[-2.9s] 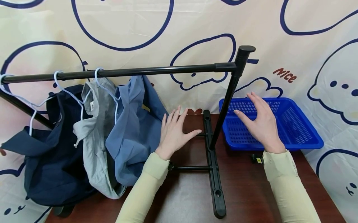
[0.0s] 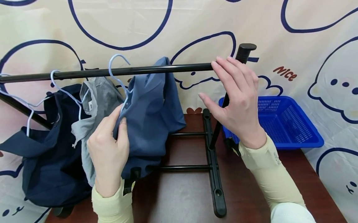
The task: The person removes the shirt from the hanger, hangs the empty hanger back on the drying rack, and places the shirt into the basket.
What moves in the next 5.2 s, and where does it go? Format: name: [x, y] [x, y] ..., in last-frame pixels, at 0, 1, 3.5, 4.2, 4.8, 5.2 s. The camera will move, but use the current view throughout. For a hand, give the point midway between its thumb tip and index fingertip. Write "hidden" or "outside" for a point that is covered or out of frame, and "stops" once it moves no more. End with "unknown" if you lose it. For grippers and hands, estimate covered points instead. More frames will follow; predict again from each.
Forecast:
slate blue collared shirt: [148, 119] [149, 131] [220, 133] [204, 156] [201, 161] [202, 162]
light blue wire hanger: [127, 99] [143, 119] [240, 89] [207, 121] [201, 130] [199, 129]
left hand: [119, 112] [118, 131] [153, 114] [161, 136] [166, 144] [166, 142]
right hand: [203, 80] [206, 79] [297, 106] [254, 124] [241, 131] [233, 133]

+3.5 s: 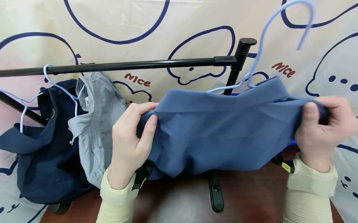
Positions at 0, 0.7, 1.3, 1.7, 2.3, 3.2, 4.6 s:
slate blue collared shirt: [224, 130] [205, 153] [202, 158] [202, 159] [201, 159] [199, 163] [203, 159]
light blue wire hanger: [242, 85] [207, 118] [200, 127] [199, 126] [197, 126] [209, 131] [226, 128]
left hand: [153, 110] [160, 133] [165, 141] [165, 139] [166, 141] [177, 143] [176, 136]
right hand: [298, 102] [254, 121] [240, 128] [232, 129] [225, 130] [212, 131] [230, 129]

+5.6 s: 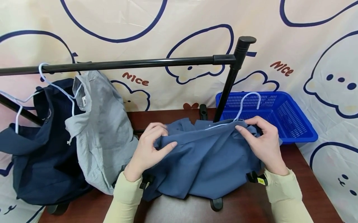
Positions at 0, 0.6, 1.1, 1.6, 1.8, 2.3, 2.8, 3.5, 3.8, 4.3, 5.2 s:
light blue wire hanger: [232, 123] [237, 121] [237, 119] [238, 118] [237, 118] [238, 118] [235, 118] [238, 114] [237, 114] [233, 116] [209, 128]
left hand: [168, 143] [167, 143] [166, 144] [167, 143] [166, 142] [168, 142] [164, 134] [170, 141] [167, 135] [166, 129] [178, 139]
right hand: [236, 126] [240, 125] [242, 123] [242, 121] [242, 121] [242, 121] [239, 122] [246, 118] [244, 119] [238, 120] [217, 128]

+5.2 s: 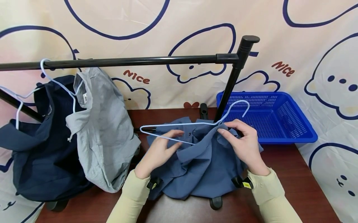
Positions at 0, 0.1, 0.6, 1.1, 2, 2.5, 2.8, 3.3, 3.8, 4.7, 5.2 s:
slate blue collared shirt: [199, 160] [198, 160] [196, 160] [196, 161] [194, 165] [194, 164] [193, 164] [194, 163] [193, 161] stops
light blue wire hanger: [210, 127] [210, 127] [211, 126] [203, 130] [190, 134] [185, 135] [178, 135] [166, 133] [158, 131] [149, 128] [143, 126]
left hand: [179, 138] [169, 132] [140, 116] [155, 118] [186, 126] [182, 128] [176, 126] [164, 122] [156, 120] [145, 116] [137, 115]
right hand: [218, 128] [218, 128] [218, 127] [211, 128] [198, 132] [199, 133] [203, 132] [211, 130] [215, 130] [212, 133] [211, 133]

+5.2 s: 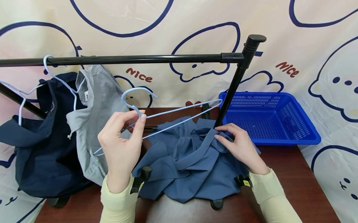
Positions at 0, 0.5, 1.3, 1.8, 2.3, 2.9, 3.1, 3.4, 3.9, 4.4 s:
light blue wire hanger: [145, 125] [151, 124] [141, 120] [135, 115] [127, 108] [115, 95] [112, 91] [113, 88] [115, 92] [116, 99]
left hand: [140, 114] [141, 114] [129, 108] [122, 103] [115, 94] [101, 80] [98, 75] [100, 73] [102, 79] [104, 85]
right hand: [213, 133] [218, 120] [220, 94] [205, 69] [192, 60] [190, 57] stops

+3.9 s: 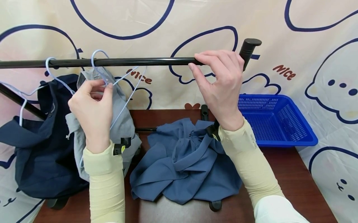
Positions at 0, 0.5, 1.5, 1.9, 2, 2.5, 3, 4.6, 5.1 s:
slate blue collared shirt: [188, 162] [188, 162] [188, 162] [188, 162] [188, 162] [188, 162] [188, 162] [193, 160] [194, 157]
light blue wire hanger: [115, 94] [117, 101] [119, 105] stops
left hand: [103, 81] [104, 87] [117, 84] [144, 96] [149, 99] [172, 120] [181, 136] [175, 154] [177, 140]

